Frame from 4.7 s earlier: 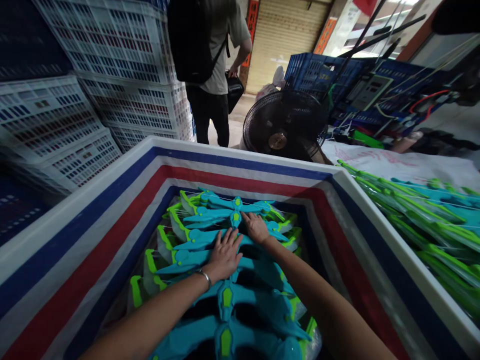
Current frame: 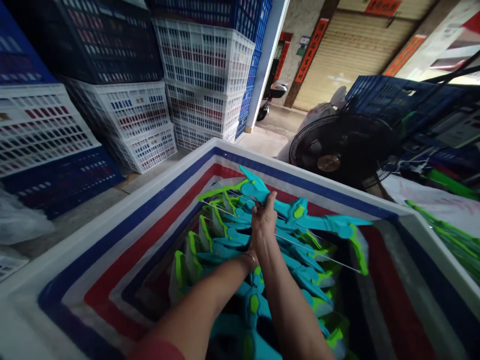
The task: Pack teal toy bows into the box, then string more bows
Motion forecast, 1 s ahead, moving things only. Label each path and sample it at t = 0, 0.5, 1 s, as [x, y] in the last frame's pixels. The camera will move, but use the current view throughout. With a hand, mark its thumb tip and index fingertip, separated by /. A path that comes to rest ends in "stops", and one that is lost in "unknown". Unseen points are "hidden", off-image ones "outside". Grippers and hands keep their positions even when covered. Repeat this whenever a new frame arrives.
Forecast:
teal and green toy bow: [299, 212] [282, 211] [272, 210]

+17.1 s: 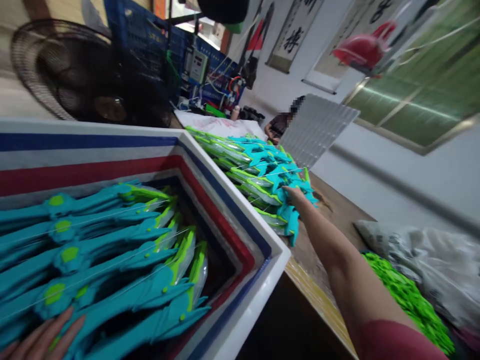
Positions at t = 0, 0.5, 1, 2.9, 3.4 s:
teal and green toy bow: [291, 202] [224, 210] [78, 227] hidden hidden
teal and green toy bow: hidden hidden hidden [258, 152] [312, 113]

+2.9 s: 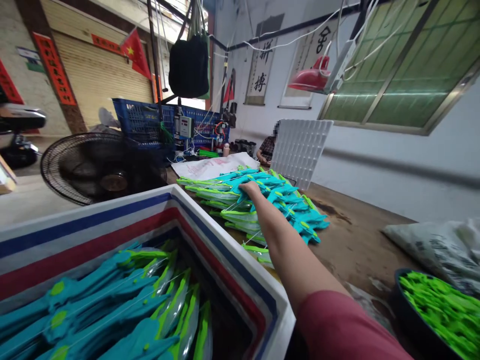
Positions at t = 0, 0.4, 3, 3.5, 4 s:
teal and green toy bow: [244, 185] [273, 146] hidden hidden hidden
right hand: [240, 180]/[245, 183] [250, 156]/[246, 159] unknown

